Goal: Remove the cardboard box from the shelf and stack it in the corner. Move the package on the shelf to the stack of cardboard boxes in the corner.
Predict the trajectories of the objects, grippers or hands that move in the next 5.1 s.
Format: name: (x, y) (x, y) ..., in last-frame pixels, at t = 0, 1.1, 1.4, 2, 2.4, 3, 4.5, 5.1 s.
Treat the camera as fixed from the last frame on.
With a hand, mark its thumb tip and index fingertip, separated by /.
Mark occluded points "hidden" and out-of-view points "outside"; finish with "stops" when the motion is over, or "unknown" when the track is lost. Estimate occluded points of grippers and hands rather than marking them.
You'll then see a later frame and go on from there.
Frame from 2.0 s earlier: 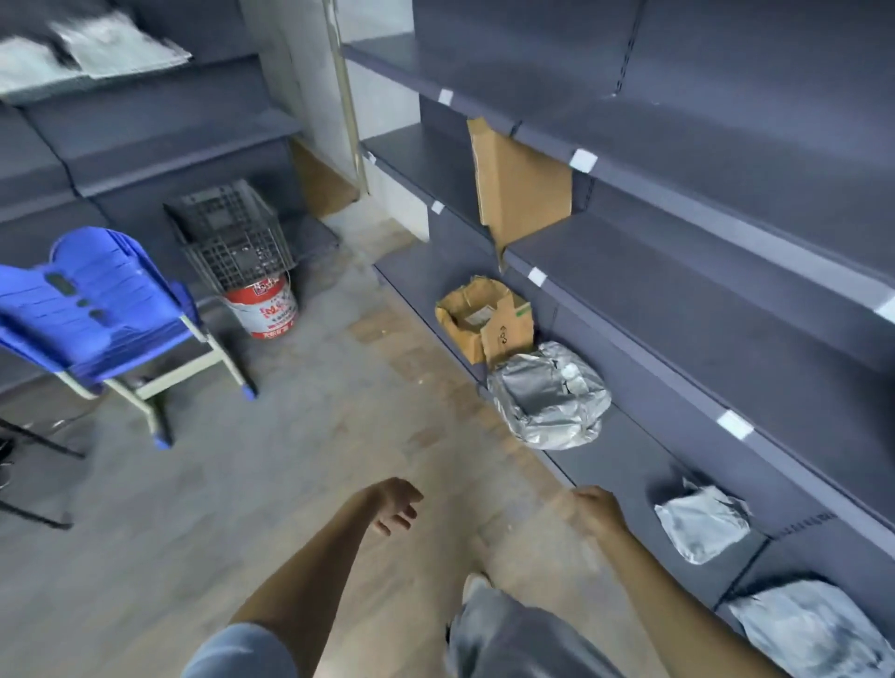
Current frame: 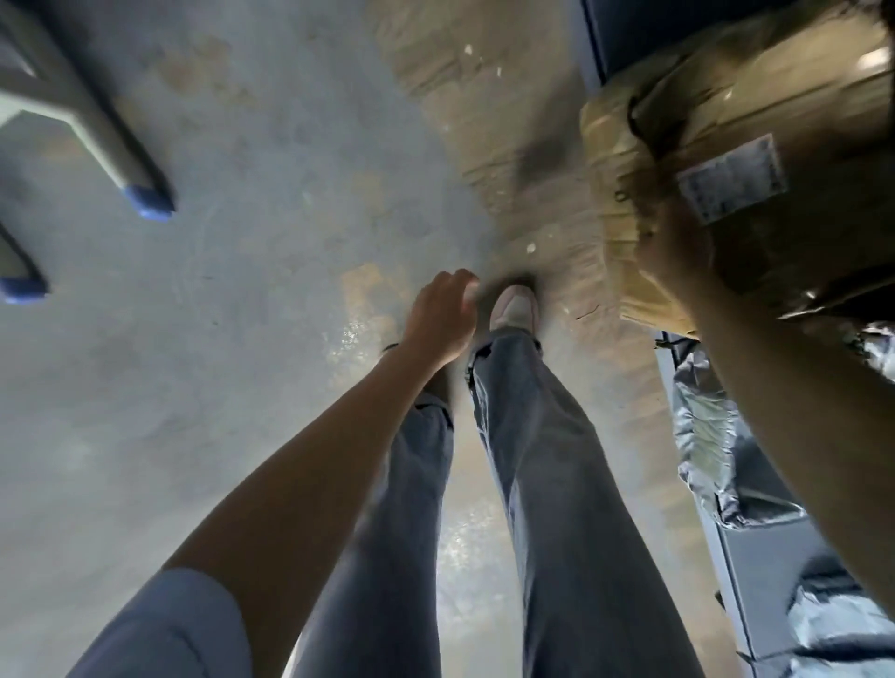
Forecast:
crumpled cardboard box: (748, 182) outside outside outside outside outside hidden hidden
left hand: (461, 295)/(474, 279) outside outside outside outside outside outside outside
right hand: (632, 227)/(650, 218) outside outside outside outside outside outside outside

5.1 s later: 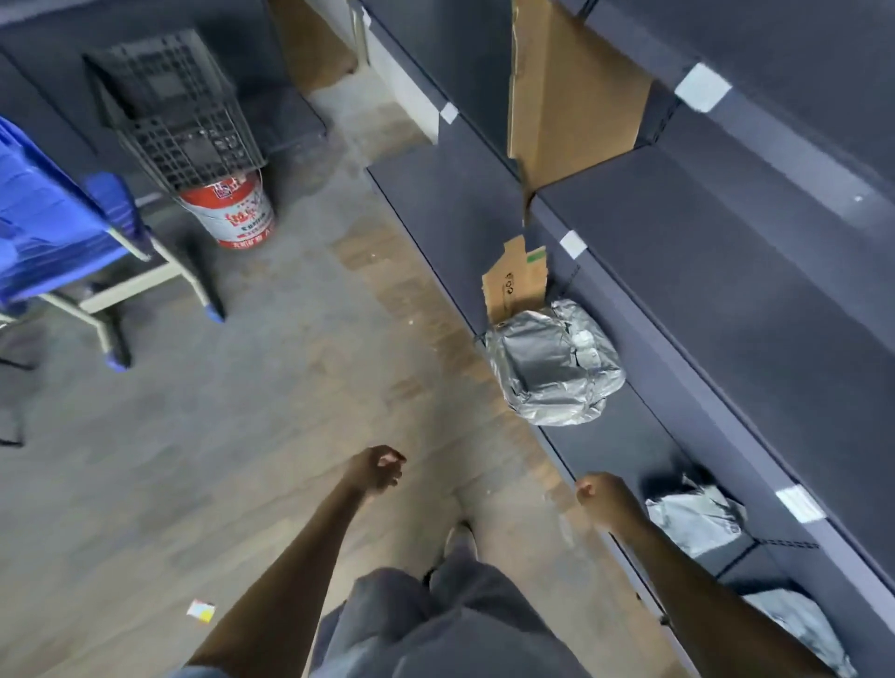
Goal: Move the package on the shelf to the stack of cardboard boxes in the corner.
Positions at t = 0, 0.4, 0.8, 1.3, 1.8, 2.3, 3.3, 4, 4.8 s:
large silver plastic package: (555, 363) (555, 363) (560, 358) (549, 370) (524, 420) outside hidden hidden hidden
left hand: (389, 466)/(396, 468) (413, 373)/(419, 370) (380, 360)/(385, 365) (423, 365)/(424, 371) (464, 401)/(495, 382) outside unknown
right hand: (584, 490)/(578, 507) (511, 387)/(514, 391) (503, 386)/(514, 384) (485, 390)/(503, 384) (525, 463)/(528, 453) outside unknown

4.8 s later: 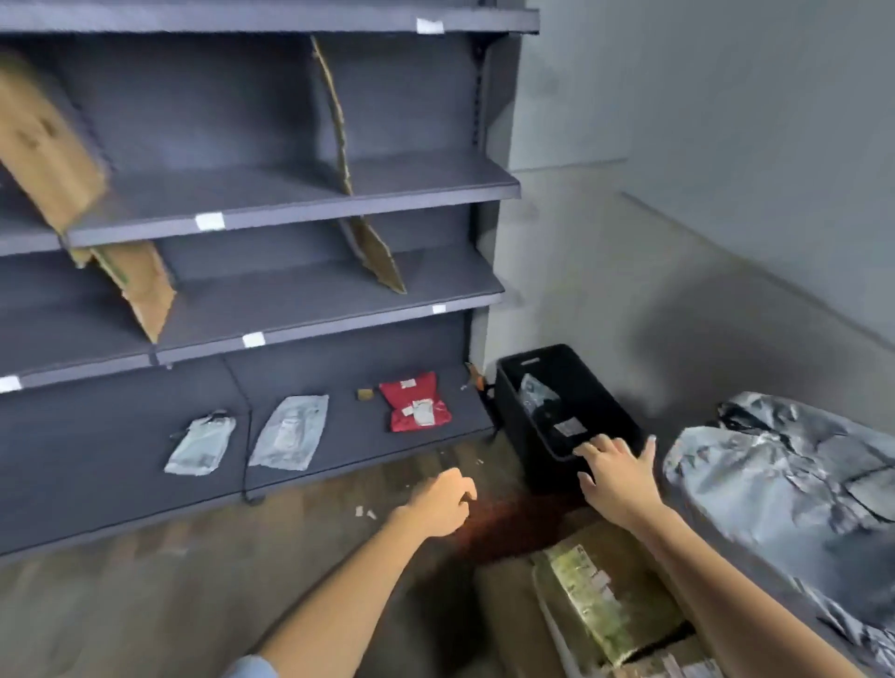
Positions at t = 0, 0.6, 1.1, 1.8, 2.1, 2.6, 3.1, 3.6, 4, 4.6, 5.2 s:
small light grey package: (201, 443) (201, 443) (201, 443) (201, 443) (202, 442) (148, 490) (53, 457) (357, 348) (618, 404) (781, 454) (837, 515)
left hand: (461, 498)/(470, 497) outside outside (74, 555)/(88, 551) (115, 556)/(127, 552) (83, 527)/(84, 515) (21, 479)/(27, 461) (280, 350)/(310, 343) (532, 393)/(573, 389) (596, 377)/(622, 379) (533, 409)/(541, 416)
right hand: (580, 470)/(575, 446) (216, 453)/(224, 452) (109, 461)/(121, 465) (148, 507)/(143, 498) (194, 479)/(186, 455) (150, 493)/(140, 487) (30, 453)/(28, 456) (331, 409)/(337, 388) (592, 444)/(599, 394) (762, 496)/(761, 442) (744, 473)/(758, 476)

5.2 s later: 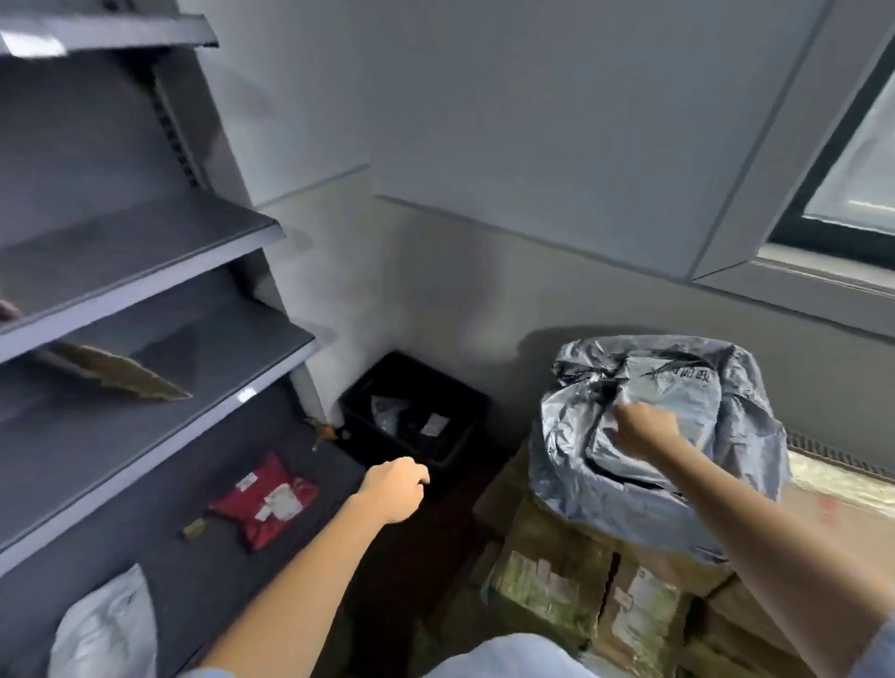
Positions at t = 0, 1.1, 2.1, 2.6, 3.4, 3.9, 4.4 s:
small light grey package: (660, 412) hidden hidden hidden (631, 408) stops
flat light grey mailer bag: (106, 629) (106, 629) (100, 647) outside outside (403, 425) (723, 331)
left hand: (419, 477)/(428, 473) outside outside outside outside (321, 460)/(344, 418) (622, 382)/(685, 346)
right hand: (609, 427)/(615, 421) outside outside outside outside/(14, 666) (454, 415)/(414, 401) (841, 355)/(800, 322)

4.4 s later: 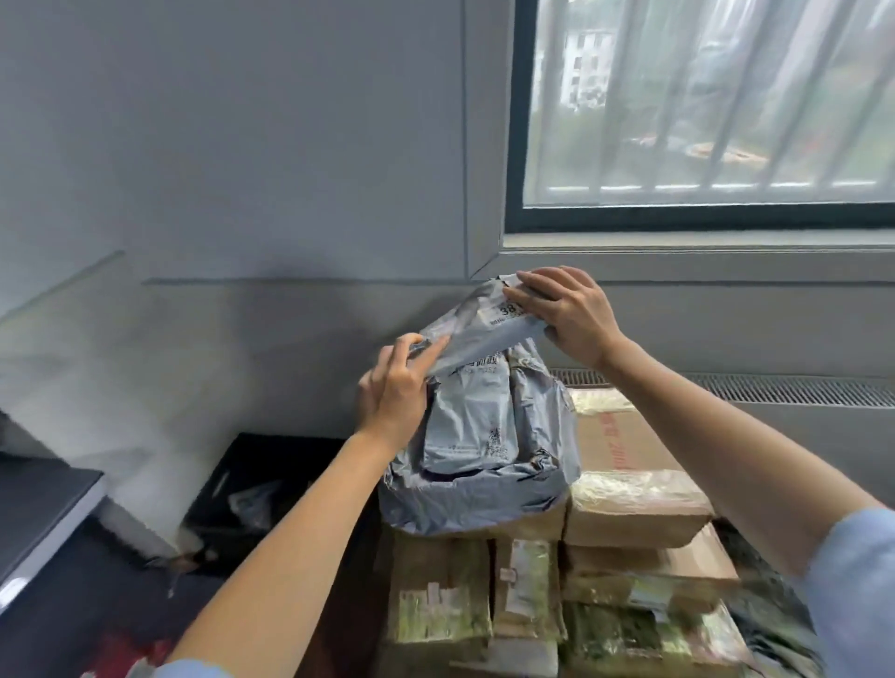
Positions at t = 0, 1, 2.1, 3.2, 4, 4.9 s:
flat light grey mailer bag: (478, 324) (651, 439) hidden hidden hidden (602, 452)
red mailer bag: (129, 657) (129, 657) (129, 657) (117, 667) outside (456, 314)
left hand: (407, 401)/(442, 352) (531, 427)/(543, 419) outside outside outside (383, 306)/(389, 285)
right hand: (542, 323)/(514, 304) (636, 459)/(638, 447) outside outside outside (510, 326)/(521, 329)

